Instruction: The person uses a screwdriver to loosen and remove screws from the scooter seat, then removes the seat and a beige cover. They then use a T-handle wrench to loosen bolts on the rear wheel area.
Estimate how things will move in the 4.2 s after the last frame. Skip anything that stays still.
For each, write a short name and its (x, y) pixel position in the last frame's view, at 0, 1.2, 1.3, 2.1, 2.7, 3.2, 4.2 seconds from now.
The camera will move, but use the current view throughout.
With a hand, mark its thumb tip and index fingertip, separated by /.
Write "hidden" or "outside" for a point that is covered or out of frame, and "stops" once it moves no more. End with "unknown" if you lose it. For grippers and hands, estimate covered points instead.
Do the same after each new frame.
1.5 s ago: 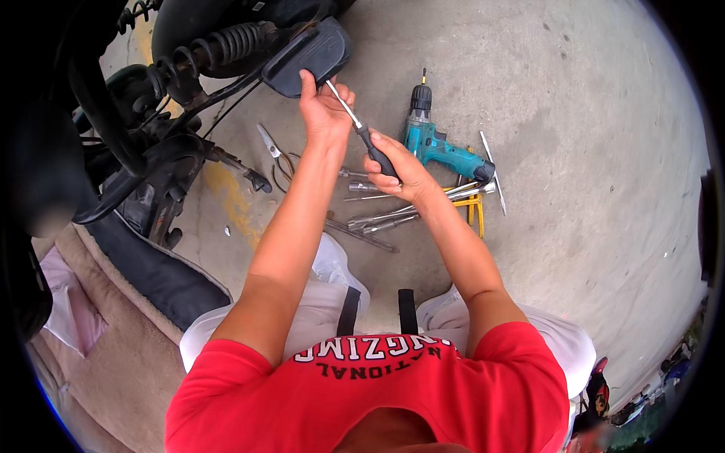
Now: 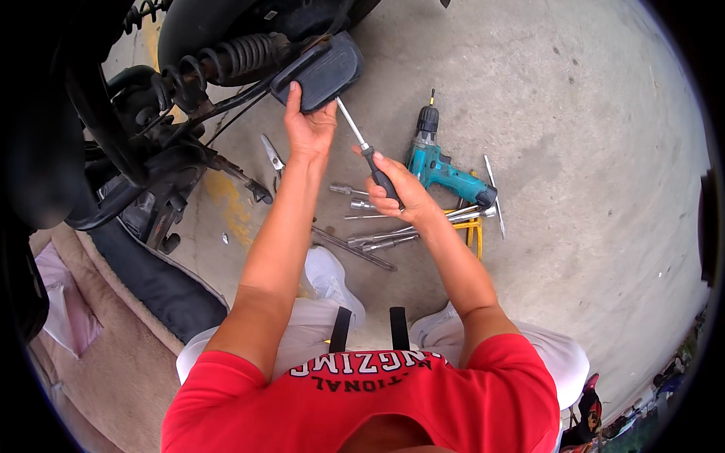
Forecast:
black-handled screwdriver: (368, 153) (380, 144) (381, 143) (385, 142) (413, 145) (392, 77) (364, 46)
left hand: (295, 84)/(305, 74) (300, 82)/(290, 79) (300, 82)/(291, 80) (300, 82)/(296, 77) (292, 58)/(303, 76) (312, 63)/(318, 78) (312, 67)/(305, 76)
right hand: (380, 155)/(357, 153) (380, 161)/(386, 157) (381, 160)/(387, 158) (378, 158)/(393, 168) (408, 158)/(420, 159) (366, 84)/(379, 95) (326, 51)/(343, 53)

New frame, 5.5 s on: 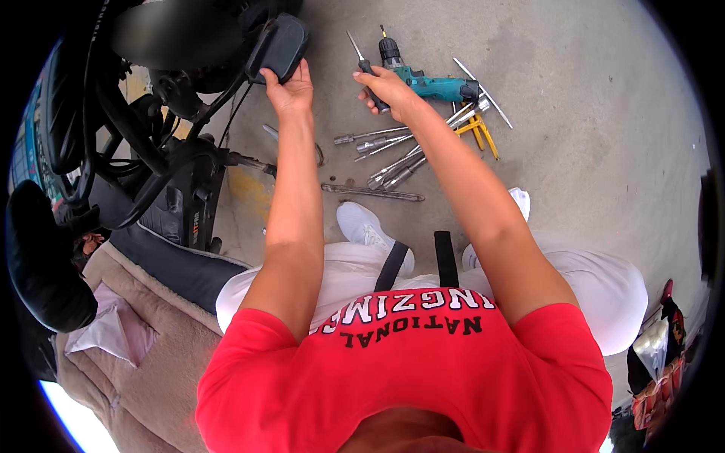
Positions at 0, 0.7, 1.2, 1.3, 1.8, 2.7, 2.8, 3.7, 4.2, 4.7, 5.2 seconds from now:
black-handled screwdriver: (366, 68) (334, 94) (338, 85) (346, 90) (343, 92) (340, 93) (339, 94) (345, 94) (348, 85) (368, 71) (352, 52)
left hand: (258, 73)/(275, 59) (242, 73)/(262, 56) (245, 74)/(268, 55) (247, 74)/(269, 55) (256, 73)/(274, 58) (261, 75)/(280, 58) (260, 74)/(282, 58) (268, 69)/(285, 59) (270, 67)/(284, 59) (279, 61)/(285, 56) (257, 52)/(284, 53)
right hand: (357, 78)/(359, 82) (335, 106)/(335, 90) (344, 98)/(342, 90) (352, 93)/(343, 93) (358, 94)/(343, 97) (350, 97)/(342, 99) (348, 102)/(341, 100) (351, 94)/(343, 93) (356, 94)/(354, 85) (374, 75)/(376, 84) (356, 62)/(362, 68)

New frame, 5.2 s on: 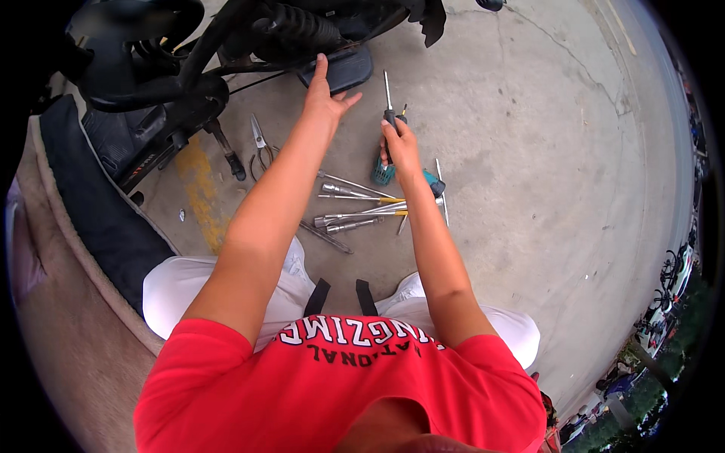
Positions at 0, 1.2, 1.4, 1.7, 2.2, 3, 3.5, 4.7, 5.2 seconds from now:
black-handled screwdriver: (390, 116) (386, 57) (379, 41) (384, 42) (442, 147) (442, 155) (449, 154) stops
left hand: (323, 55)/(329, 71) (325, 61)/(325, 73) (324, 63)/(329, 68) (329, 60)/(328, 74) (328, 53)/(332, 67) (321, 88)/(301, 80) (276, 177)/(286, 148) (375, 245)/(400, 200) (382, 258)/(382, 242)
right hand: (384, 123)/(382, 129) (395, 82)/(398, 70) (395, 63)/(396, 58) (400, 63)/(394, 48) (438, 154)/(444, 144) (436, 158)/(437, 154) (364, 117)/(363, 111) (418, 70)/(420, 64) (411, 190)/(410, 157)

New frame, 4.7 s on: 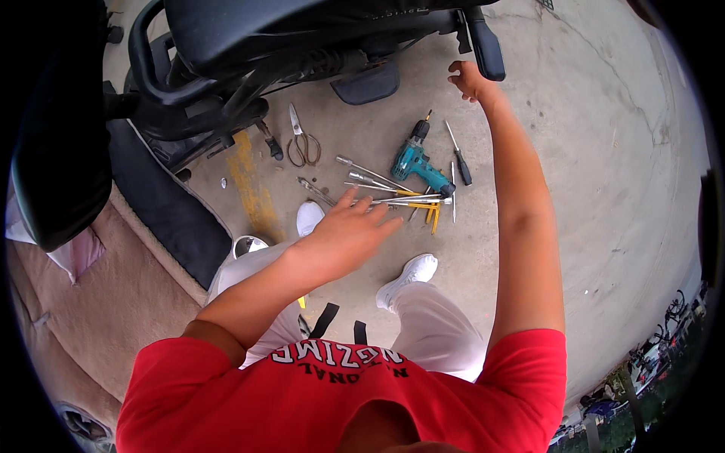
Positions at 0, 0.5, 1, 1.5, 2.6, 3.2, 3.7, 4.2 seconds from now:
left hand: (373, 250)/(398, 221) (382, 253)/(386, 239) unknown
right hand: (452, 83)/(456, 75) (409, 214)/(415, 186) (479, 333)/(476, 329) (516, 437)/(509, 428) unknown

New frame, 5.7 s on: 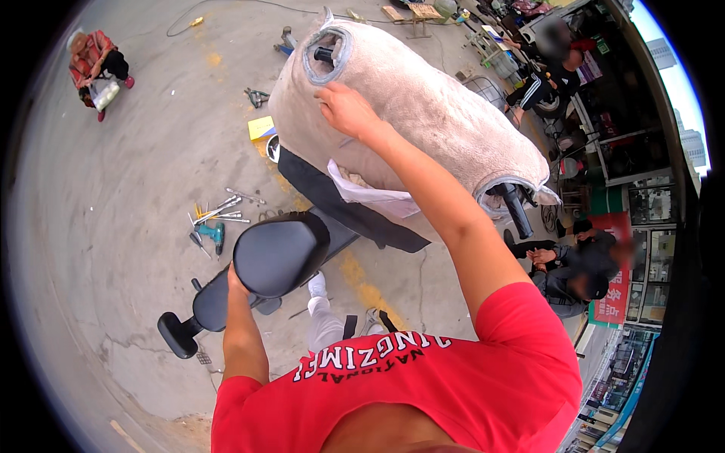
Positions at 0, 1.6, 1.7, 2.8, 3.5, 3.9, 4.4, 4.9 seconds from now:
black electric scooter: (300, 243) (294, 257) (292, 249) (304, 210) (300, 232) (297, 240) (293, 248) (324, 227)
beige fleece scooter cover: (408, 125) (394, 140) (390, 132) (389, 134) (397, 193) (394, 218) (393, 248) (392, 258)
left hand: (233, 259)/(247, 253) (236, 273)/(245, 265) (238, 273)/(247, 265) (241, 285)/(252, 284) (268, 313)/(279, 312) (273, 322)/(285, 321) (277, 328)/(286, 329) (277, 317)/(282, 325)
right hand: (325, 106)/(321, 97) (387, 92)/(389, 96) (398, 116)/(381, 137) (427, 151)/(407, 149) (449, 220)/(444, 223) (444, 236)/(438, 239) (442, 248)/(437, 252) (440, 256)/(436, 258)

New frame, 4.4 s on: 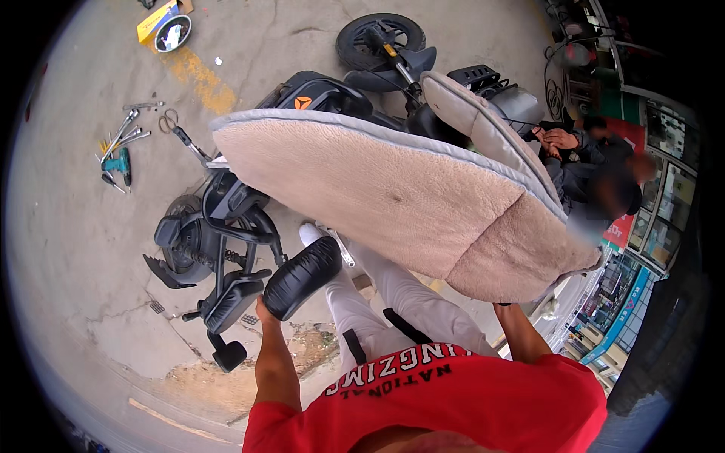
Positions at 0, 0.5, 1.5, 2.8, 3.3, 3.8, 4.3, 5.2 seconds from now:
black electric scooter: (244, 193) (286, 145) (363, 149) hidden (270, 159) (253, 181) (244, 228) (259, 233)
beige fleece scooter cover: (419, 204) (418, 227) (461, 226) (398, 250) (407, 217) (416, 177) (425, 134) (452, 128)
left hand: (260, 294)/(270, 288) (257, 291)/(265, 288) (361, 267)/(350, 238) (263, 304)/(268, 294) (279, 286)/(286, 279) (277, 294)/(282, 287) (268, 297)/(276, 291) (264, 298)/(274, 291)
right hand: (507, 253)/(493, 239) (499, 257)/(486, 241) (480, 251)/(470, 234) unknown

